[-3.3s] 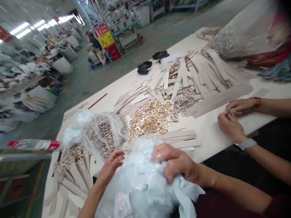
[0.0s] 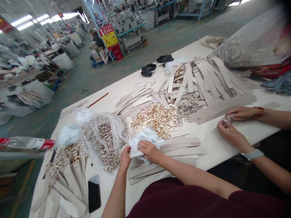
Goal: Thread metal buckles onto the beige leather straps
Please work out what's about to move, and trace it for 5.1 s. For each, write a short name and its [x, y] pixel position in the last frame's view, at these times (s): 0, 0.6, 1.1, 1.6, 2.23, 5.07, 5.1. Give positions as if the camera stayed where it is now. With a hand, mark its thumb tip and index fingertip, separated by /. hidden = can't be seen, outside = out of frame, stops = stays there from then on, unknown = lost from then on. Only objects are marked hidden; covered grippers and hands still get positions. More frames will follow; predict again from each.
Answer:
light blue plastic bag: [145, 143] [146, 140] [144, 138] [141, 137] [134, 131] [40, 113] [42, 113]
left hand: [135, 152]/[133, 149] [141, 161]/[141, 162] [143, 151]/[139, 152] [139, 146]/[137, 146] [140, 140]/[144, 132] [41, 122]/[29, 121] [43, 121]/[31, 120]
right hand: [140, 155]/[137, 149] [141, 145]/[140, 144] [142, 148]/[140, 146] [152, 146]/[155, 140] [146, 138]/[147, 140] unknown

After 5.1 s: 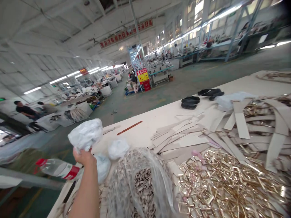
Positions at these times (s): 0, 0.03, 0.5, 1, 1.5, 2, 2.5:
light blue plastic bag: [85, 134] [87, 134] [97, 139] [113, 147] stops

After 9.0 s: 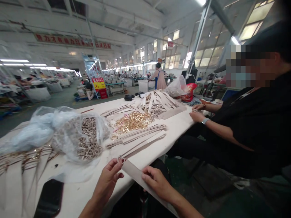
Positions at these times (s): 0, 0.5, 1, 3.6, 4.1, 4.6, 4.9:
beige leather strap: [143, 180] [151, 201] [139, 208] hidden hidden [137, 173] [138, 153]
small beige keeper loop: [121, 160] [123, 168] [124, 179] hidden hidden [134, 171] [135, 152]
left hand: [122, 161]/[122, 162] [127, 175]/[126, 173] [127, 182]/[125, 183] [136, 200]/[139, 196] unknown
right hand: [143, 176]/[142, 179] [138, 183]/[136, 188] [132, 184]/[129, 191] [173, 112]/[166, 111] unknown

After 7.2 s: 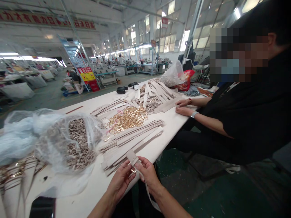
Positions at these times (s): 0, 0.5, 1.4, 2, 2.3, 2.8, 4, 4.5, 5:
beige leather strap: [142, 173] [140, 172] [146, 187] [144, 189] [146, 186] [143, 188] [135, 200] [130, 204] [120, 164]
gold metal buckle: [133, 170] [125, 179] [127, 172] [136, 181] [140, 179] [138, 182] [128, 198] [123, 198] [88, 187]
left hand: [133, 165]/[132, 159] [134, 164]/[130, 172] [129, 163]/[131, 160] [137, 171]/[139, 168] [133, 168]/[135, 166] [128, 174]/[135, 171] [127, 206]/[130, 201] [125, 208]/[127, 202] [95, 179]/[97, 183]
right hand: [136, 164]/[136, 159] [136, 167]/[137, 161] [143, 183]/[141, 186] [139, 183]/[135, 186] [138, 175]/[138, 182] [137, 178]/[138, 186] unknown

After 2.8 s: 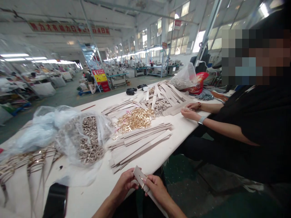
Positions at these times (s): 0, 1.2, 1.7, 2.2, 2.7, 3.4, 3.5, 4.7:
beige leather strap: [149, 190] [141, 199] [136, 202] [128, 162] [128, 160] [131, 169] [133, 170] [134, 169]
gold metal buckle: [144, 182] [134, 196] [129, 196] [97, 179] [100, 177] [105, 178] [106, 180] [109, 179]
small beige keeper loop: hidden hidden hidden [104, 151] [95, 153] [109, 172] [109, 174] [118, 175]
left hand: [135, 173]/[142, 171] [133, 204]/[136, 199] [131, 205]/[132, 200] [104, 173]/[105, 177] [105, 173]/[107, 175] [105, 176]/[106, 173] [106, 177]/[108, 175] [111, 176]/[113, 175]

